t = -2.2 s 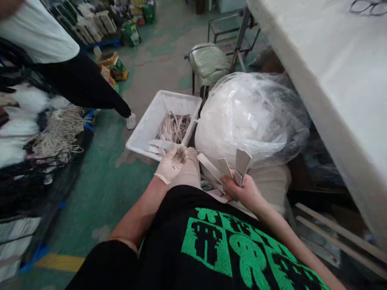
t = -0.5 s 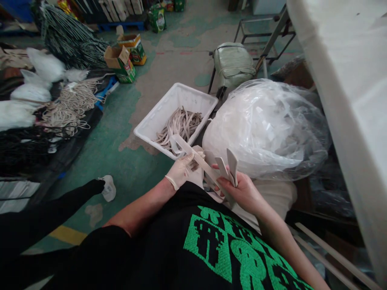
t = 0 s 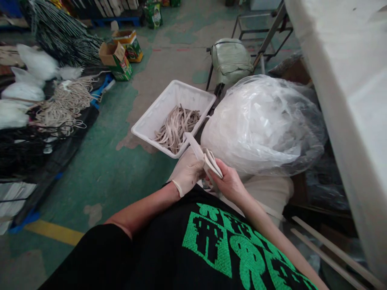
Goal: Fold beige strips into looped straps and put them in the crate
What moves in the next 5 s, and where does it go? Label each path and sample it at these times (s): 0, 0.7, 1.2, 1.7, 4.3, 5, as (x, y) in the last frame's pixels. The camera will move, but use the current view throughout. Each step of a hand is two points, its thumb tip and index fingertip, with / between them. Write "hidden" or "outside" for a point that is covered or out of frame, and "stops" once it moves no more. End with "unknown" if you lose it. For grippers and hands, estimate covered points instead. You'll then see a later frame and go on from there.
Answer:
bunch of beige strips: (214, 165) (220, 169) (224, 174) hidden (221, 164) (224, 166)
beige strip: (198, 152) (206, 163) (207, 166) (198, 159) (209, 149) (207, 147)
clear plastic sleeve: (186, 147) (195, 155) (196, 156) (195, 154) (207, 140) hidden
right hand: (209, 172)/(204, 162) (212, 176)/(215, 184) (217, 180)/(218, 187) unknown

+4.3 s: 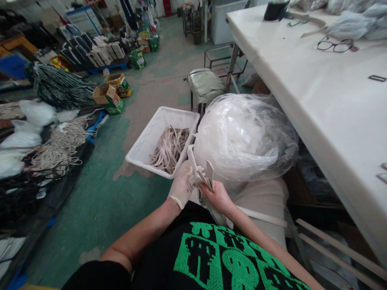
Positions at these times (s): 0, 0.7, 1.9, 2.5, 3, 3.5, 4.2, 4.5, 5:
bunch of beige strips: (209, 177) (211, 179) (206, 174) (242, 176) (256, 198) (250, 200) (258, 206) (259, 205) (281, 190)
beige strip: (195, 165) (192, 163) (191, 165) (156, 147) (128, 72) hidden hidden hidden hidden
clear plastic sleeve: (192, 156) hidden (188, 159) (156, 147) (128, 72) hidden hidden hidden hidden
right hand: (199, 182)/(202, 193) (199, 182)/(201, 193) (192, 181)/(192, 188) (226, 175)/(218, 178) (242, 193)/(233, 195) (242, 200)/(225, 203) (246, 202)/(231, 208) (247, 201)/(233, 206) (265, 184)/(250, 185)

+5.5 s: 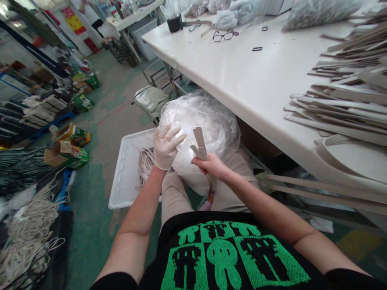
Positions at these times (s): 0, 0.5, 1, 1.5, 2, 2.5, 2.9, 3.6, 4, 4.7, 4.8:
bunch of beige strips: (201, 150) (218, 137) (222, 128) (229, 129) (216, 135) (202, 154) (198, 200) (185, 191) (182, 190) (185, 183) (188, 183)
clear plastic sleeve: hidden hidden hidden (211, 141) (199, 166) (177, 176) (169, 185) (160, 195) (161, 196) (166, 193) (166, 193)
left hand: (175, 143)/(185, 138) (180, 134)/(190, 132) (180, 137)/(189, 132) (186, 144)/(187, 136) (201, 176)/(205, 169) (152, 177)/(163, 177) unknown
right hand: (190, 161)/(195, 164) (203, 145)/(203, 146) (206, 133)/(210, 136) (212, 140)/(212, 145) (196, 149)/(201, 151) (190, 168)/(191, 171) (197, 217)/(199, 220) (180, 206)/(191, 210) (178, 206)/(188, 209) (180, 198)/(188, 201) (182, 197)/(187, 198)

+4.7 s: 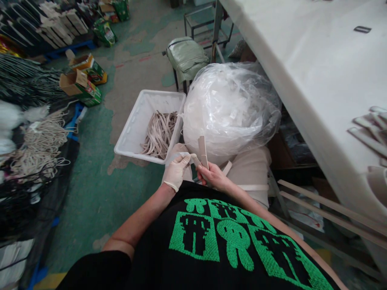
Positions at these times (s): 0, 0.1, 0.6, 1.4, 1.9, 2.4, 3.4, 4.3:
bunch of beige strips: (203, 155) (207, 156) (213, 156) (209, 148) (207, 148) (205, 158) (199, 155) (194, 150)
beige strip: (197, 162) (196, 162) (200, 162) (200, 153) (199, 153) (198, 162) (193, 158) (179, 154)
clear plastic sleeve: (181, 157) (181, 157) (179, 158) (180, 157) (180, 156) (180, 153) (178, 155) (164, 145)
left hand: (190, 156)/(189, 155) (189, 155)/(188, 154) (186, 154)/(185, 156) (192, 154)/(193, 153) (194, 156)/(193, 154) (185, 148)/(187, 149) (192, 154)/(189, 151) (184, 155)/(185, 151)
right hand: (195, 167)/(199, 171) (197, 166)/(199, 169) (201, 166)/(205, 170) (194, 160)/(198, 164) (194, 160)/(199, 164) (198, 167)/(202, 175) (193, 163)/(198, 170) (193, 162)/(199, 170)

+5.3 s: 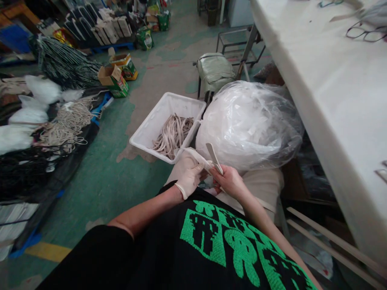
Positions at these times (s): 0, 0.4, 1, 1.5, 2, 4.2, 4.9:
bunch of beige strips: (215, 160) (216, 158) (232, 169) (214, 168) (207, 179) (285, 162) (248, 188)
beige strip: (201, 161) (204, 161) (205, 170) (198, 165) (193, 166) (195, 190) hidden
clear plastic sleeve: (191, 153) (195, 153) (178, 148) (189, 159) (187, 160) (195, 150) hidden
left hand: (202, 159)/(202, 154) (206, 160)/(204, 154) (186, 152)/(190, 151) (208, 172)/(209, 171) (200, 175)/(211, 177) (199, 149)/(201, 155) (238, 146)/(242, 145)
right hand: (210, 170)/(215, 180) (210, 169)/(214, 179) (218, 178)/(215, 172) (206, 179)/(204, 164) (211, 179)/(202, 177) (264, 163)/(261, 165) (235, 192)/(223, 188)

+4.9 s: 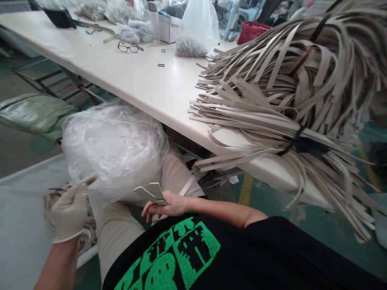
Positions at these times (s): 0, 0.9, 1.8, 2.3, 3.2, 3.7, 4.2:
bunch of beige strips: (155, 196) (169, 193) (159, 170) (124, 162) (109, 128) (108, 124) (99, 183)
clear plastic sleeve: hidden hidden hidden (112, 189) (116, 177) (111, 188) (23, 240)
left hand: (112, 179)/(117, 172) (134, 148)/(126, 151) (97, 170)/(106, 164) (141, 212)/(141, 200) (118, 197)/(125, 190) (120, 214)/(128, 210) outside
right hand: (146, 216)/(140, 221) (159, 201)/(154, 208) (145, 181)/(141, 187) (112, 182)/(121, 184) (104, 148)/(108, 150) (101, 143)/(105, 146) (93, 198)/(106, 204)

